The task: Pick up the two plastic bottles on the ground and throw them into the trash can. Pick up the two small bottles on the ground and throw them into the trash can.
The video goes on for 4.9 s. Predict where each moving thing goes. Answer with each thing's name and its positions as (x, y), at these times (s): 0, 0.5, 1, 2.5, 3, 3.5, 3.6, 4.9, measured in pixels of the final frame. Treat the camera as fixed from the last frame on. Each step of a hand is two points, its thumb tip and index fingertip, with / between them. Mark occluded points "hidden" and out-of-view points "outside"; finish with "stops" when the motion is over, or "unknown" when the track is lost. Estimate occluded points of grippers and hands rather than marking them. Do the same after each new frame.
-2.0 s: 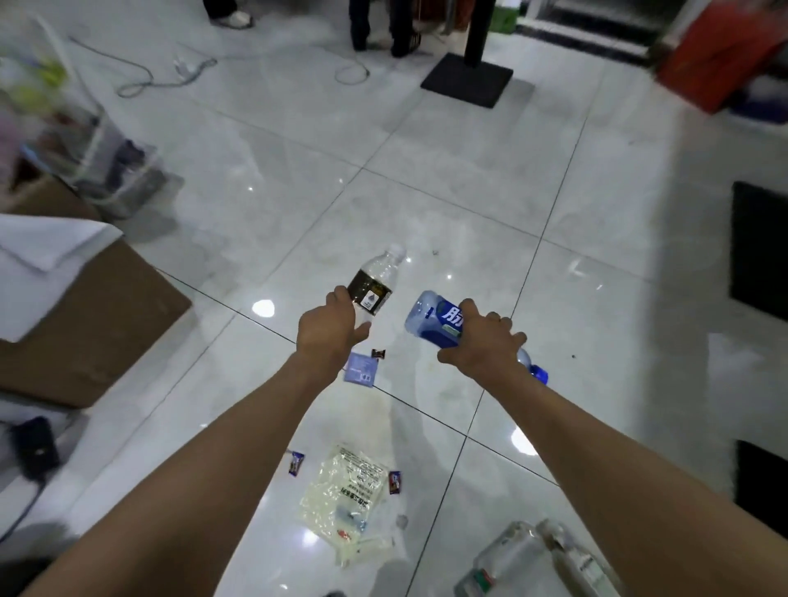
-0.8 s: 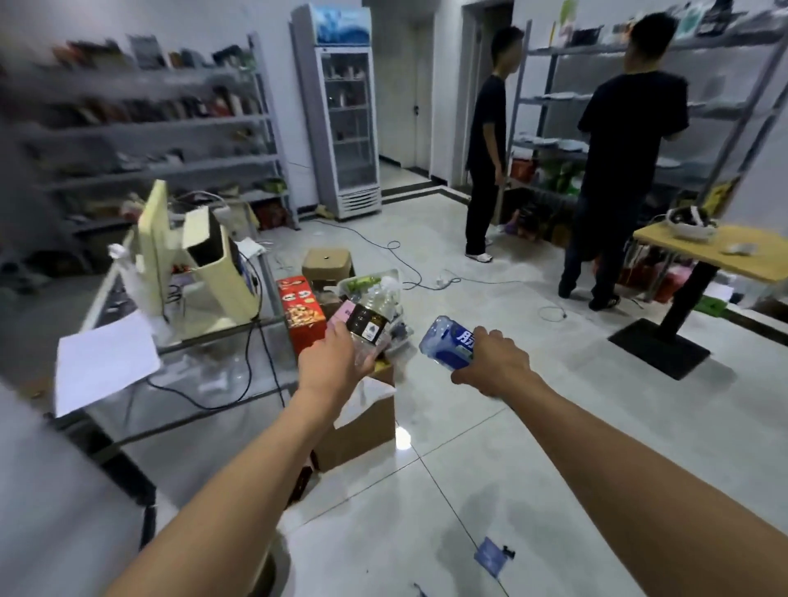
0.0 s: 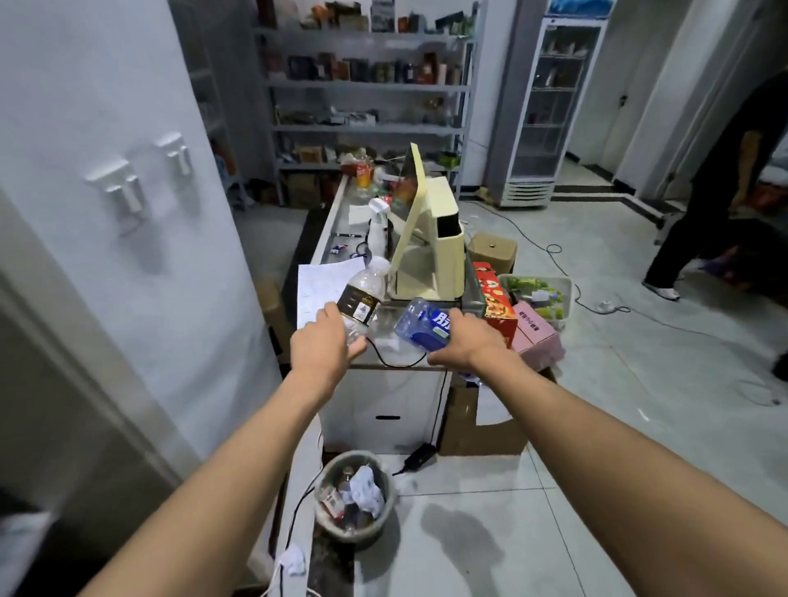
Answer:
clear plastic bottle with dark label: (359, 303) (298, 328) (327, 402) (342, 480) (344, 482) (344, 482) (344, 482) hidden
blue plastic bottle: (437, 330) (356, 339) (367, 387) (364, 472) (364, 465) (370, 449) (370, 449) hidden
left hand: (362, 333)/(331, 319) (307, 353)/(279, 346) (333, 417)/(315, 414) (335, 455)/(328, 446) (334, 454)/(328, 446) (345, 409)/(340, 401) (357, 401)/(352, 393) outside
right hand: (425, 359)/(447, 325) (351, 363)/(370, 335) (362, 405)/(375, 385) (349, 479)/(371, 471) (353, 466)/(361, 449) (364, 421)/(373, 404) (370, 415)/(380, 397) unknown

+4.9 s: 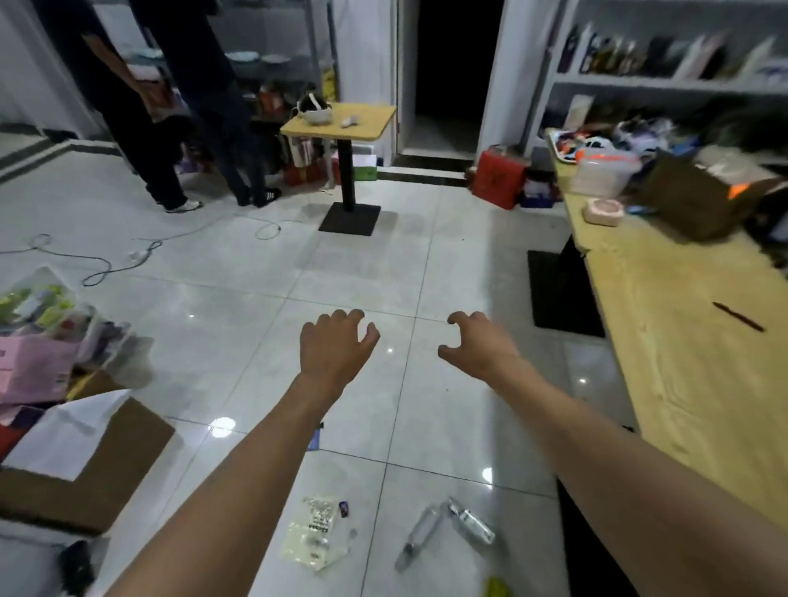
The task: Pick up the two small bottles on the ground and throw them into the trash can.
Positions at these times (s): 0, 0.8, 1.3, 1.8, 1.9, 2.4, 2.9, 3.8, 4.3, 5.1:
small clear bottle with white and green label: (472, 523) (472, 523) (472, 523) (455, 516) (454, 513) (459, 511) (446, 501) (386, 434) (214, 398) outside
small clear bottle with white and green label: (420, 534) (420, 534) (420, 534) (426, 528) (427, 527) (432, 522) (416, 497) (333, 432) (160, 430) outside
left hand: (369, 325)/(358, 314) (443, 445)/(437, 432) (440, 513)/(436, 491) (442, 532)/(438, 503) (444, 535)/(438, 500) (432, 537)/(434, 504) (413, 503)/(420, 479) (340, 449)/(337, 413) (180, 444)/(158, 401) outside
right hand: (439, 347)/(451, 320) (477, 469)/(486, 451) (458, 533)/(468, 502) (455, 523)/(465, 502) (454, 520)/(465, 499) (460, 518)/(469, 495) (447, 506)/(457, 486) (391, 445)/(405, 422) (231, 417)/(247, 382) outside

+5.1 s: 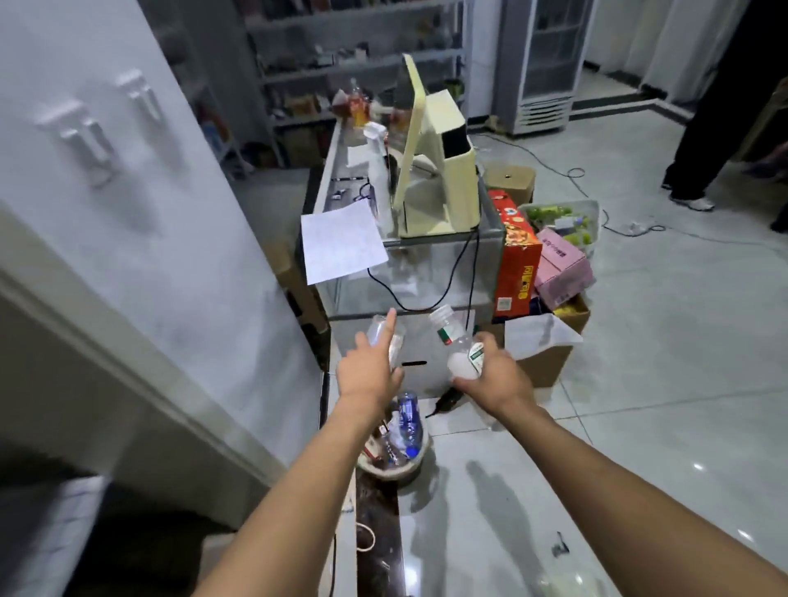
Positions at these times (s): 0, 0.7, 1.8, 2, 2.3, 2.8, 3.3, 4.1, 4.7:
small clear bottle with white and green label: (464, 358) (387, 355) (391, 410) (392, 419) (389, 418) (392, 418) (396, 429) (388, 418) (398, 429)
small clear bottle with white and green label: (385, 343) (332, 347) (360, 395) (362, 402) (364, 402) (370, 408) (364, 428) (370, 423) (377, 427)
left hand: (400, 364)/(390, 306) (346, 364)/(331, 323) (370, 398)/(353, 378) (373, 404)/(356, 386) (376, 402)/(355, 384) (381, 408)/(357, 396) (376, 422)/(344, 417) (369, 406)/(354, 395) (380, 372)/(368, 366)
right hand: (450, 379)/(476, 335) (373, 369)/(393, 344) (379, 419)/(394, 402) (383, 423)/(402, 408) (386, 412)/(399, 403) (385, 427)/(384, 422) (381, 456)/(388, 440) (379, 424)/(388, 410) (393, 384)/(404, 368)

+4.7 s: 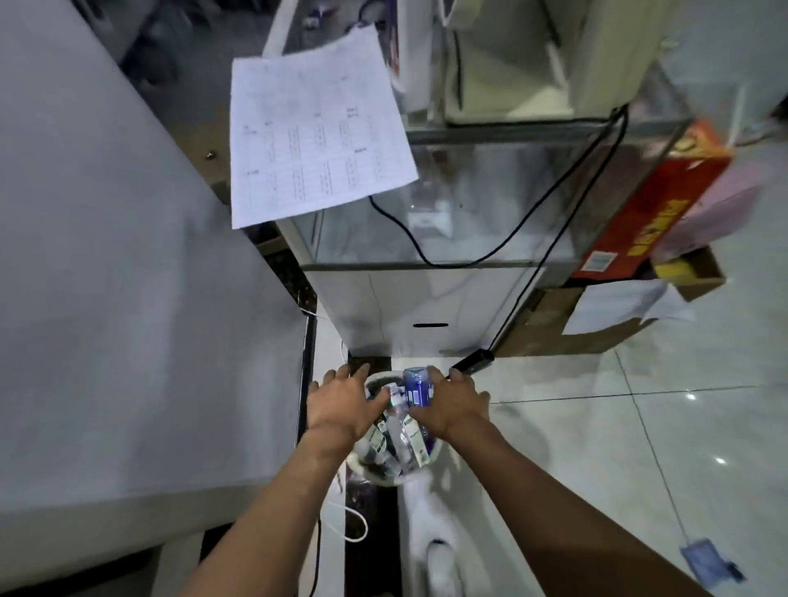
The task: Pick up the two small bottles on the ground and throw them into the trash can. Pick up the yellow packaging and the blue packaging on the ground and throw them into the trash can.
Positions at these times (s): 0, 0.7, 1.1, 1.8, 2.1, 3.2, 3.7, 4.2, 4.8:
left hand: (386, 386)/(366, 363) outside unknown
right hand: (409, 406)/(428, 370) outside unknown

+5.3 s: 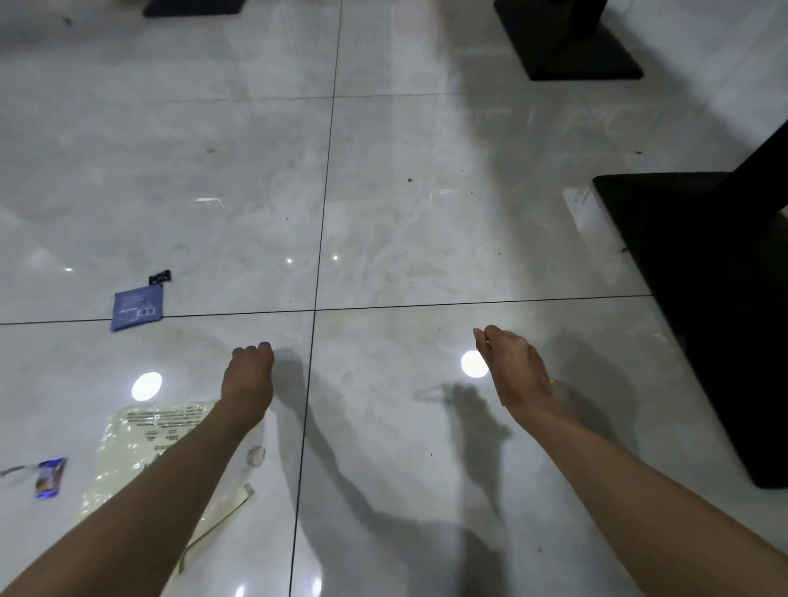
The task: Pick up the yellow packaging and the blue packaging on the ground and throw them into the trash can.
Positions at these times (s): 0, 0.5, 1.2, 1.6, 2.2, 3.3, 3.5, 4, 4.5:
yellow snack packet: (503, 345) (440, 300) hidden hidden hidden hidden hidden hidden hidden
left hand: (248, 378)/(261, 362) (247, 304)/(255, 307) unknown
right hand: (482, 333)/(499, 356) (424, 292)/(442, 294) unknown

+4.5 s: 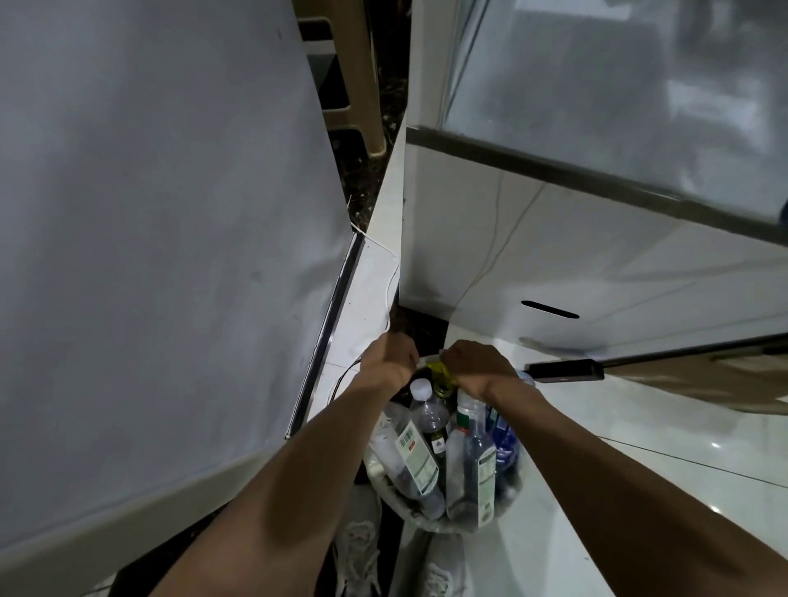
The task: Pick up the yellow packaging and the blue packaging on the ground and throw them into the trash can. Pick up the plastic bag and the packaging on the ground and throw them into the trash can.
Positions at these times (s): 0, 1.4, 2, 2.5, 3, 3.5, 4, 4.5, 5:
left hand: (415, 357)/(418, 363) outside/(612, 521) unknown
right hand: (439, 353)/(447, 364) outside unknown

